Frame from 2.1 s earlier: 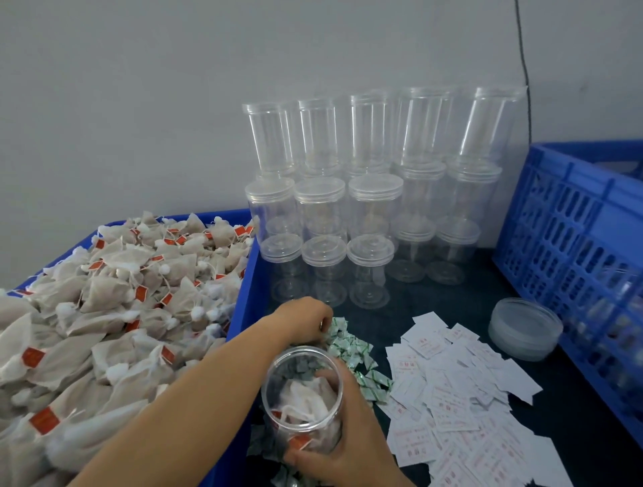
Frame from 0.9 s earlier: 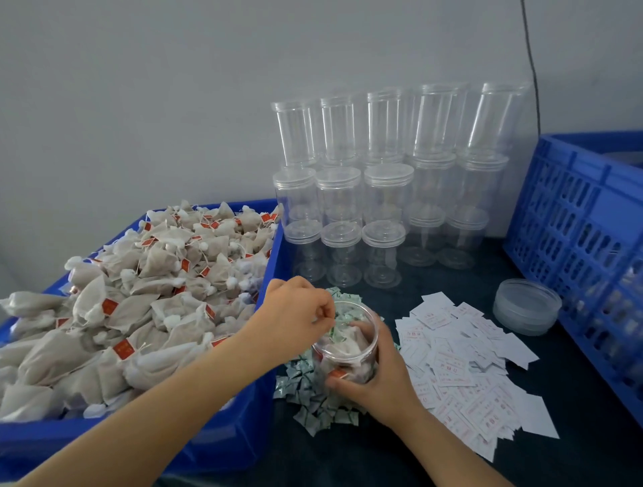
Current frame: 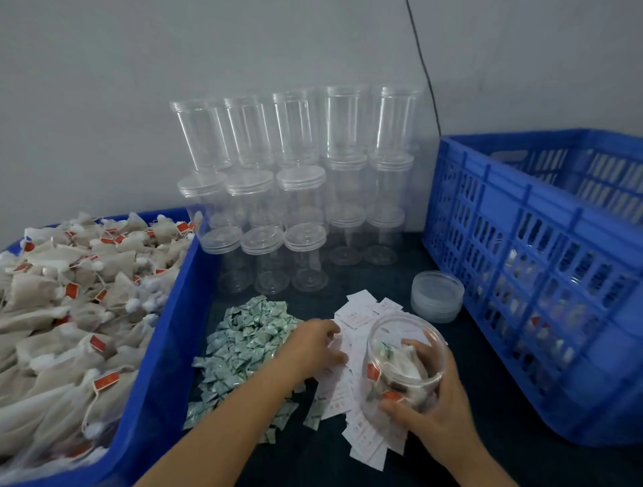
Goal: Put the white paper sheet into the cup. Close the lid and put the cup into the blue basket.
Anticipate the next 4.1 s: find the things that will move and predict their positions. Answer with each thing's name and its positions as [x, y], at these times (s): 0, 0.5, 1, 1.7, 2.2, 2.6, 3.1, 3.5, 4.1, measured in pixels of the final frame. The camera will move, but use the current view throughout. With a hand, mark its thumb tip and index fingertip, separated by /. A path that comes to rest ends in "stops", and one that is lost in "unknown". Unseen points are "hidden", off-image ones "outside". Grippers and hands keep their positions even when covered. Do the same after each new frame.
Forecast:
clear plastic jar filled with tea bags: [402, 372] [403, 370] [407, 368] [408, 367] [406, 367] [407, 369] [415, 371] [416, 372] [401, 370]
white paper slip with red print: hidden hidden hidden [332, 329] [330, 313] [412, 305] [413, 356] [407, 365] [412, 367]
left hand: [347, 354]/[339, 326] [346, 356]/[345, 328] [336, 340]/[332, 330] [326, 328]/[327, 326] [326, 308]/[321, 312] [395, 297]/[402, 296] [407, 322]/[419, 327] [399, 327]/[405, 321] [416, 432]/[403, 335]
right hand: [377, 420]/[412, 330] [379, 415]/[419, 330] [383, 412]/[419, 330] [382, 412]/[421, 330] [382, 413]/[422, 335] [380, 411]/[419, 335] [379, 405]/[416, 332] [378, 401]/[414, 328] [389, 394]/[407, 334]

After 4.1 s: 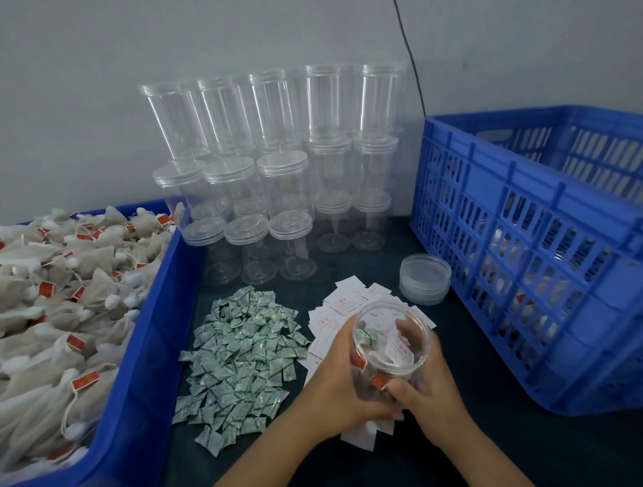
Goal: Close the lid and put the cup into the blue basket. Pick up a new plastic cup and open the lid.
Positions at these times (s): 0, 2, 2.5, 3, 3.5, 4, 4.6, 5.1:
clear plastic jar: [286, 190] [286, 190] [286, 190] [286, 190] [286, 190] [283, 191] [283, 249] [290, 281]
clear plastic screw lid: [282, 162] [282, 162] [282, 162] [282, 162] [282, 162] [279, 162] [312, 223] [321, 292]
left hand: [405, 413]/[389, 318] [420, 256]/[420, 250] [418, 260]/[418, 255] [394, 257]/[395, 253] [310, 252]/[309, 251] [259, 274]/[261, 275] [273, 274]/[240, 216] [275, 317]/[292, 259]

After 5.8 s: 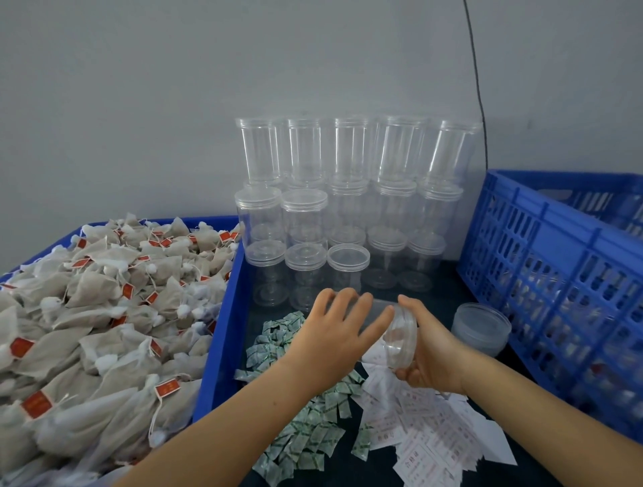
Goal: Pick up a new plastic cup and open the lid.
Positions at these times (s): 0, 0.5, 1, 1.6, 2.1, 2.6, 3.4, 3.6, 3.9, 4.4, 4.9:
clear plastic jar: [368, 326] [367, 323] [367, 331] [362, 357] [359, 340] [366, 317] [364, 329] [365, 343] [375, 363] [365, 386] [353, 324]
clear plastic screw lid: [401, 337] [399, 331] [393, 320] [392, 351] [389, 329] [399, 331] [396, 327] [399, 332] [409, 343] [413, 349] [386, 321]
left hand: [346, 346]/[378, 304] [346, 333]/[376, 298] [373, 368]/[363, 288] [358, 393]/[364, 314] [362, 378]/[361, 292] [336, 320]/[378, 290] [367, 364]/[371, 283] [369, 383]/[371, 295] [375, 392]/[378, 316] [361, 360]/[384, 371] [353, 361]/[361, 287]
right hand: [393, 297]/[377, 347] [395, 291]/[373, 338] [375, 319]/[374, 302] [396, 394]/[367, 329] [392, 362]/[390, 272] [405, 291]/[374, 344] [387, 351]/[376, 291] [394, 364]/[373, 294] [415, 378]/[373, 305] [427, 391]/[371, 318] [413, 294]/[403, 305]

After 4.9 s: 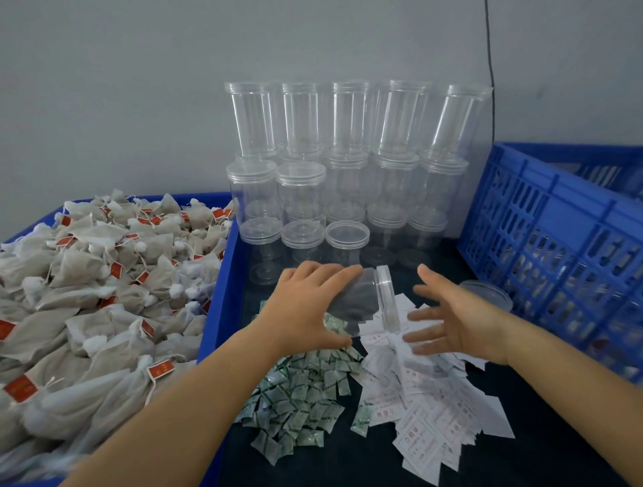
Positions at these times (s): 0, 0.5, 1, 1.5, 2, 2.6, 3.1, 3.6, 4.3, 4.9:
clear plastic jar: [352, 302] [363, 303] [368, 320] [378, 347] [370, 345] [372, 319] [384, 330] [387, 300] [382, 319] [324, 291]
clear plastic screw lid: [387, 299] [401, 310] [408, 311] [424, 322] [408, 313] [406, 308] [424, 310] [427, 294] [445, 261] [487, 269]
left hand: [353, 340]/[361, 264] [344, 337]/[371, 276] [367, 355]/[375, 272] [369, 353]/[385, 310] [368, 345]/[375, 315] [372, 350]/[371, 274] [383, 349]/[396, 305] [403, 349]/[376, 248] [409, 352]/[367, 279] [356, 306]/[316, 249]
right hand: [416, 271]/[404, 283] [401, 283]/[382, 303] [410, 332]/[386, 273] [443, 356]/[386, 290] [429, 376]/[392, 250] [393, 276]/[377, 287] [411, 300]/[386, 276] [415, 264]/[394, 268] [431, 248]/[414, 225] [465, 275]/[506, 255]

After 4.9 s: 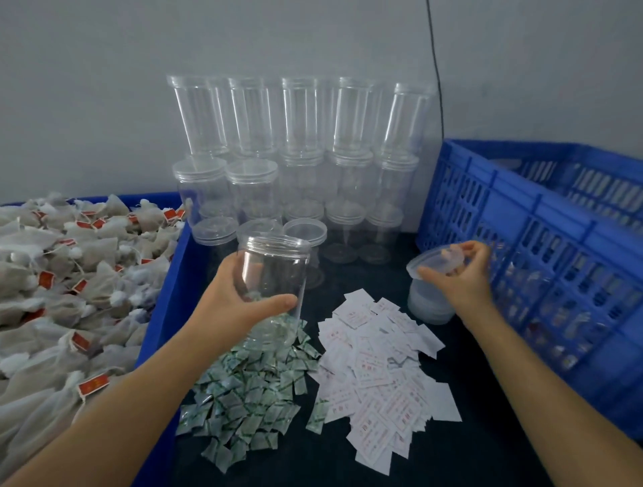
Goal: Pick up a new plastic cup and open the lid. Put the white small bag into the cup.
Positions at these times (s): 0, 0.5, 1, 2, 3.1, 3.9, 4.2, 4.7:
clear plastic jar: [271, 291] [281, 297] [286, 296] [235, 366] [242, 367] stops
clear plastic screw lid: [436, 262] [437, 287] [428, 284] hidden hidden hidden hidden hidden
white tea bag with red tag: hidden hidden hidden hidden hidden [218, 308] [242, 337] [235, 357]
left hand: [301, 305]/[265, 248] [305, 313]/[271, 251] [313, 321]/[278, 252] [123, 306]/[135, 258] [98, 271]/[99, 279] [201, 286]/[216, 277] [237, 320]/[253, 319] [229, 322]/[242, 325]
right hand: [416, 268]/[453, 248] [420, 284]/[460, 280] [390, 282]/[435, 250] [206, 415]/[247, 315] [216, 409]/[254, 320] [216, 406]/[254, 319] [211, 400]/[252, 316] [218, 407]/[251, 320]

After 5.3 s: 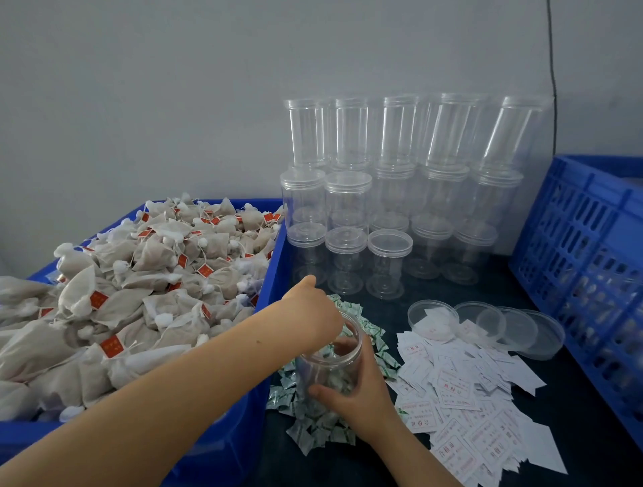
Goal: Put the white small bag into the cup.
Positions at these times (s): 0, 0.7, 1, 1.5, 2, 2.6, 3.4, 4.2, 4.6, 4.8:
white tea bag with red tag: hidden hidden hidden hidden [238, 246] [316, 278] [349, 327] [339, 355] [339, 365] [338, 364]
left hand: [312, 322]/[312, 331] [235, 276]/[237, 255] [218, 285]/[216, 276] [222, 271]/[221, 276] [232, 243]/[228, 261] [307, 274]/[312, 265] [342, 320]/[348, 316] [353, 326]/[357, 338] [314, 262]/[325, 273] [287, 258]/[295, 262]
right hand: [302, 395]/[337, 318] [304, 396]/[344, 316] [303, 396]/[343, 318] [304, 395]/[344, 318] [305, 396]/[343, 318] [306, 394]/[343, 319] [305, 380]/[341, 315] [309, 383]/[342, 320] [307, 391]/[340, 320] [306, 390]/[341, 319]

